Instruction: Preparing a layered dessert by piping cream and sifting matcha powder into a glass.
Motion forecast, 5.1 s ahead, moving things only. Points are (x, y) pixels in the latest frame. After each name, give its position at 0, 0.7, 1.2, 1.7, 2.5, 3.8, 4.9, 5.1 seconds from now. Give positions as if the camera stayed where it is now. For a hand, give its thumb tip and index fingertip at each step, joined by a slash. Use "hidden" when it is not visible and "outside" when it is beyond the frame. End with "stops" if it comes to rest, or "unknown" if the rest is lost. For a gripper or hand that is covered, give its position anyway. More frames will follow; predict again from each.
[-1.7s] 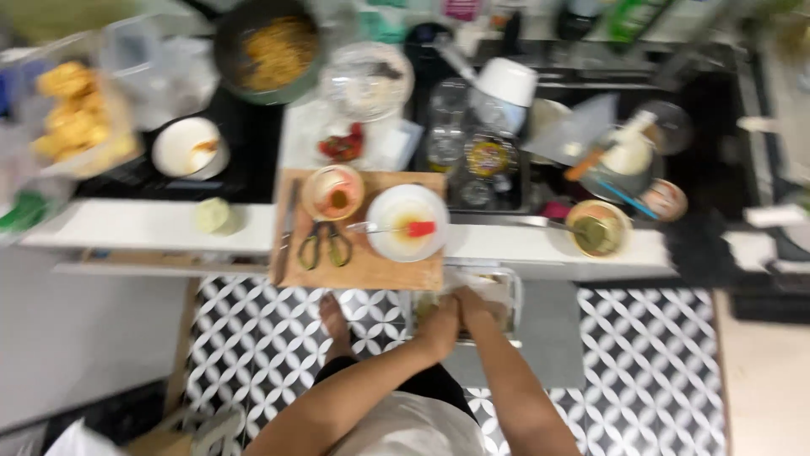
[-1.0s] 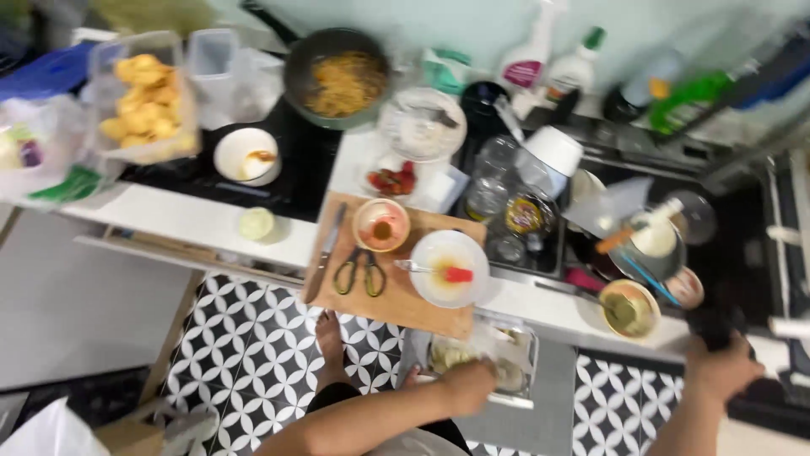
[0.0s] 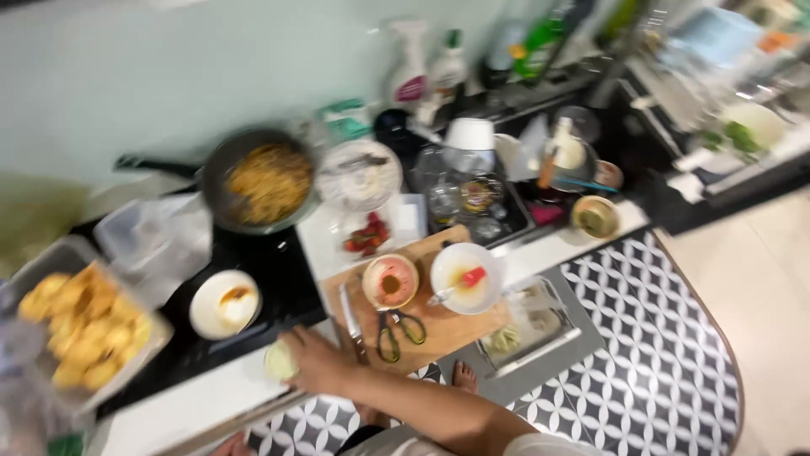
glass of pale green cream: (281, 361) (682, 348) (749, 308) (752, 269) (755, 268) (670, 164) (688, 167) (715, 143)
wooden-handled icing spatula: (553, 152) (547, 159) (569, 142) (526, 162) (535, 165) (601, 184) (622, 199) (646, 238)
left hand: (246, 421)/(245, 418) (557, 169)/(548, 170) (587, 150)/(582, 143) (554, 163)/(552, 158) (572, 165)/(568, 161) (683, 190)/(680, 154) (684, 202)/(710, 159) (690, 224)/(717, 184)
right hand: (287, 385)/(285, 336) (673, 346)/(702, 324) (732, 296)/(775, 281) (745, 270)/(781, 244) (749, 265)/(783, 240) (692, 172)/(700, 125) (689, 169)/(727, 130) (724, 147)/(755, 107)

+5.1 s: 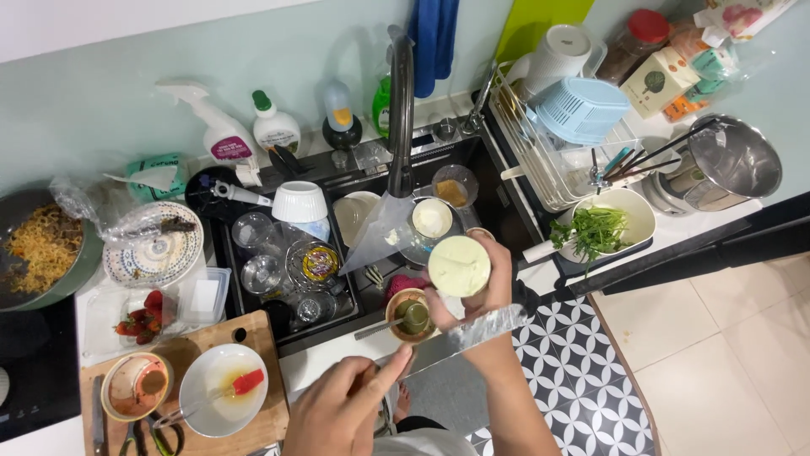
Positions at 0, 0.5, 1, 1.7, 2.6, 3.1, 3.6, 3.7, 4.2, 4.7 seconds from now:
glass of pale green cream: (458, 267) (441, 289) (496, 286) (435, 336) (220, 424) (449, 412) (527, 413) (525, 409) (396, 400) (394, 416)
wooden-handled icing spatula: (453, 339) (438, 295) (390, 250) (391, 238) (377, 238) stops
paper cup with cocoa powder: (137, 386) (137, 386) (137, 386) (137, 386) (119, 393) (275, 290) (426, 246) stops
left hand: (376, 384)/(400, 342) (369, 355)/(392, 311) (376, 275)/(374, 261) (336, 295)/(322, 265) (135, 424)/(47, 376) (271, 326)/(245, 248) (427, 258)/(424, 209) (414, 256)/(406, 210) (208, 428)/(164, 366) (198, 381)/(206, 383)
right hand: (425, 290)/(474, 240) (413, 311)/(447, 253) (470, 306)/(506, 264) (419, 364)/(423, 300) (196, 449)/(223, 396) (419, 424)/(466, 389) (502, 413)/(550, 391) (500, 413)/(545, 390) (377, 418)/(408, 373) (372, 434)/(407, 390)

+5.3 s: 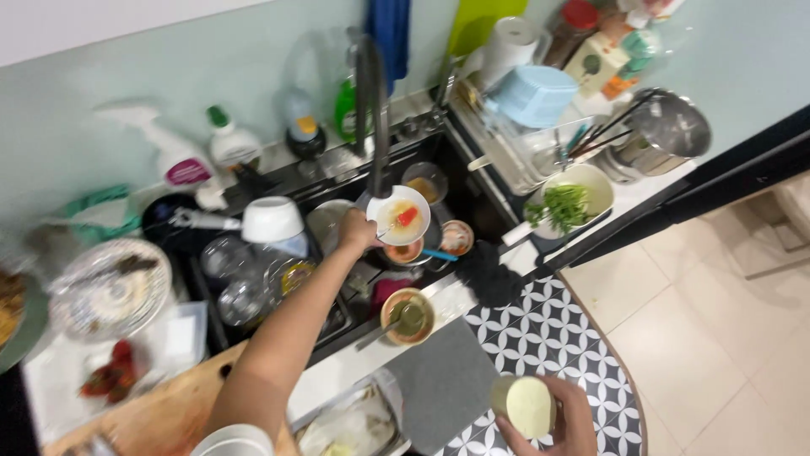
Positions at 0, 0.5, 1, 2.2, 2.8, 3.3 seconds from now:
glass of pale green cream: (524, 405) (586, 432) (508, 383) (228, 395) stops
white bowl with red pastry brush: (399, 215) (421, 199) (412, 219) (420, 213) stops
left hand: (373, 223)/(374, 227) (398, 209)/(394, 207) (383, 223)/(380, 224) (479, 332)/(470, 293) (490, 281)/(493, 266) (572, 268)/(566, 246)
right hand: (503, 415)/(541, 379) (566, 439)/(599, 412) (484, 399)/(515, 354) (498, 296)/(503, 266) (643, 275)/(627, 249) outside

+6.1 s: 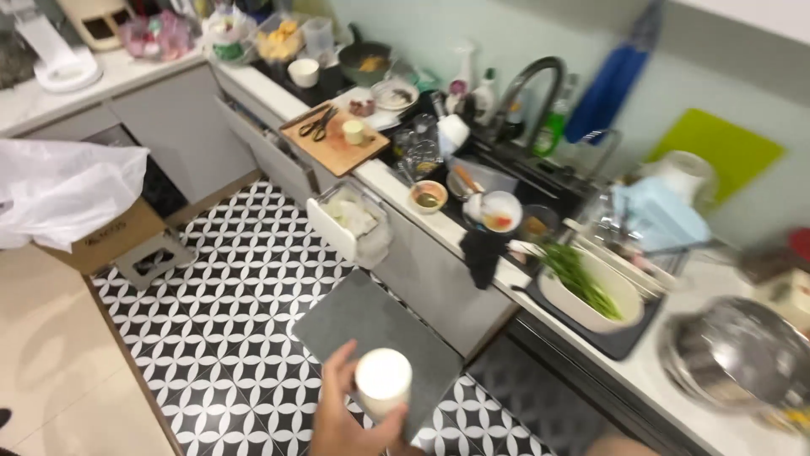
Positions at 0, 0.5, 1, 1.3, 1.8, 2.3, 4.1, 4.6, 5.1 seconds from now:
glass of pale green cream: (353, 130) (353, 130) (350, 135) (346, 148) (338, 111) (343, 145) hidden hidden hidden
glass of white cream: (382, 381) (301, 220) (324, 171) (328, 166) (321, 129) (321, 150) stops
left hand: (400, 412)/(352, 348) (308, 209)/(292, 184) (318, 155)/(316, 134) (322, 148)/(316, 125) (302, 96)/(314, 87) (314, 136)/(312, 108) (204, 134)/(206, 121) unknown

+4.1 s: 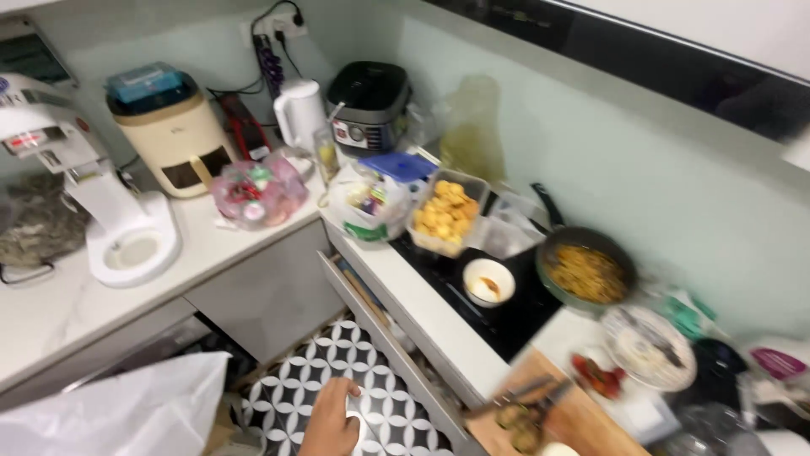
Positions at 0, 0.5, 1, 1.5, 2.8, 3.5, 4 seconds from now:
small metal sieve with white powder: hidden hidden hidden (325, 99) (375, 147) (591, 426) (591, 428)

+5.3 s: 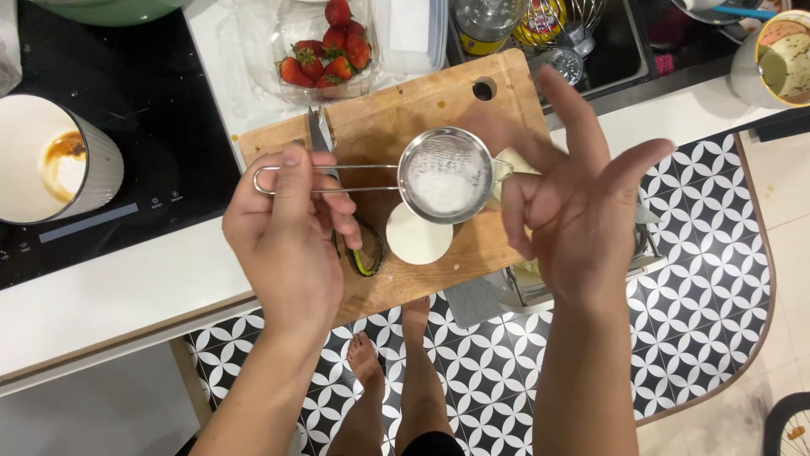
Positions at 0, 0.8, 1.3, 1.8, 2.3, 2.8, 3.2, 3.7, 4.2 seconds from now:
small metal sieve with white powder: (445, 175) (524, 125) (554, 100) (525, 100) (551, 73) (546, 75) (505, 66) (559, 67) (559, 83)
left hand: (288, 154)/(319, 164) (372, 83)/(397, 101) (418, 39)/(437, 66) (394, 33)/(414, 65) outside/(442, 37) (421, 9)/(435, 43) (372, 11)/(390, 46) outside/(456, 28) (453, 13)/(458, 57)
right hand: (669, 153)/(542, 79) (788, 81)/(619, 24) (579, 175)/(637, 101) (680, 113)/(636, 39) (763, 103)/(633, 59) (755, 98)/(640, 38) (701, 82)/(610, 27) (752, 108)/(655, 42) (737, 120)/(633, 60)

